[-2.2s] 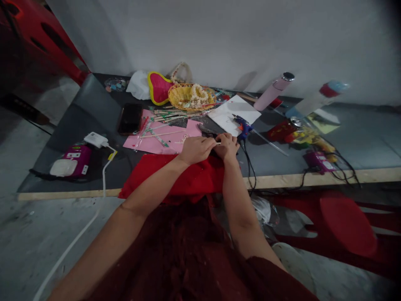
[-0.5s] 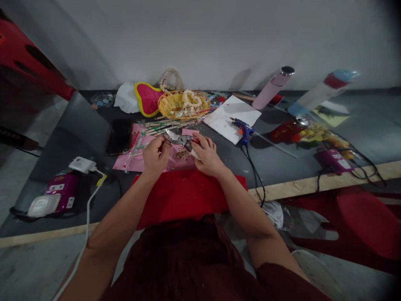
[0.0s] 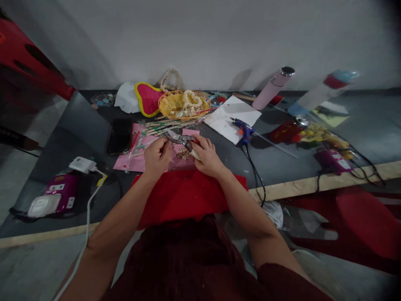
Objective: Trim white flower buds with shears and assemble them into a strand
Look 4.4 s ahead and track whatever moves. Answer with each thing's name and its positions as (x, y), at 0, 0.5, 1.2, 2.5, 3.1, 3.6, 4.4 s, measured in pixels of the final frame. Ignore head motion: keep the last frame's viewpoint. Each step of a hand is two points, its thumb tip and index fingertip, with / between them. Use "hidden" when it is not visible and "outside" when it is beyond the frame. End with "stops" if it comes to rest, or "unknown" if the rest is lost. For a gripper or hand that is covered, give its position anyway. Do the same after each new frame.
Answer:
right hand: (196, 158)/(187, 144) (193, 156)/(189, 137) (194, 156)/(190, 136) (196, 152)/(193, 135) stops

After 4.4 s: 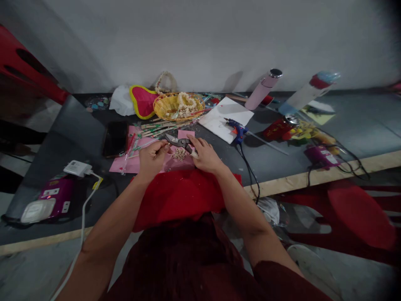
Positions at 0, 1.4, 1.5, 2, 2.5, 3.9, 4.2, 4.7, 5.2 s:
pruning shears: (182, 143) (183, 144) (183, 143) (183, 143) (194, 139) (212, 143) stops
thin pale stick: (166, 145) (165, 145) (165, 145) (166, 145) (166, 141) (180, 152) (176, 148) stops
left hand: (169, 146)/(172, 150) (170, 144)/(172, 150) (170, 144)/(172, 148) (168, 146)/(171, 152) (167, 143)/(171, 147) (176, 153)/(181, 154) (175, 150)/(176, 148) stops
right hand: (193, 155)/(188, 135) (191, 153)/(187, 140) (191, 153)/(188, 139) (191, 153)/(188, 138) (198, 149)/(195, 131) (191, 146)/(190, 158) (189, 151)/(187, 152) (194, 151)/(185, 148) (194, 153)/(184, 150)

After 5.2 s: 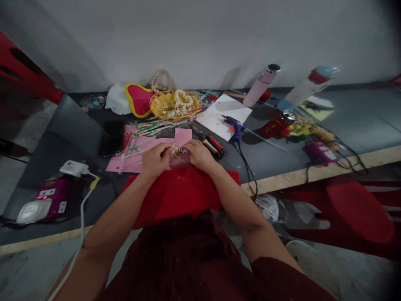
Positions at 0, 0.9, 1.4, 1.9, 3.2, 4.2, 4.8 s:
right hand: (191, 152)/(181, 149) (188, 151)/(181, 150) (180, 147)/(179, 151) (182, 148)/(181, 150) (180, 150)/(180, 151) (181, 150)/(180, 151) (190, 150)/(183, 150)

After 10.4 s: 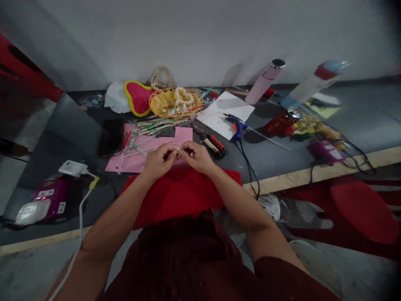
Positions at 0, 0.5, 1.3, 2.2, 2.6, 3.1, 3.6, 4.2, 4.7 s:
pruning shears: (210, 140) (210, 140) (203, 125) (175, 140) stops
thin pale stick: (177, 148) (171, 144) (170, 144) (154, 138) (154, 140) (156, 142) stops
left hand: (176, 153)/(177, 151) (171, 148)/(171, 146) (171, 146)/(172, 145) (160, 138)/(164, 140) (161, 140)/(165, 142) (162, 142)/(166, 145) (160, 142)/(165, 146) (163, 143)/(168, 147) (161, 143)/(165, 147)
right hand: (180, 152)/(179, 153) (189, 147)/(184, 146) (204, 133)/(206, 137) (190, 153)/(183, 146) (190, 154)/(182, 145) (189, 154)/(183, 136) (188, 153)/(182, 140) (190, 153)/(183, 135) (189, 152)/(182, 140)

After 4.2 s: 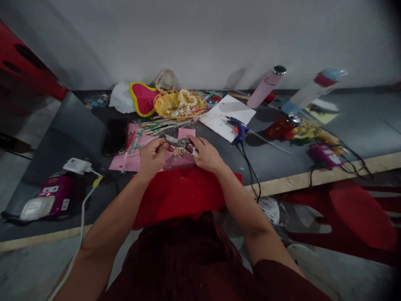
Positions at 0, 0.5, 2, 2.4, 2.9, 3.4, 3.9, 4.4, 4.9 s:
right hand: (194, 154)/(187, 136) (192, 153)/(186, 140) (192, 152)/(188, 135) (192, 153)/(189, 133) (192, 152)/(188, 137) (190, 151)/(188, 140) (192, 153)/(187, 146) stops

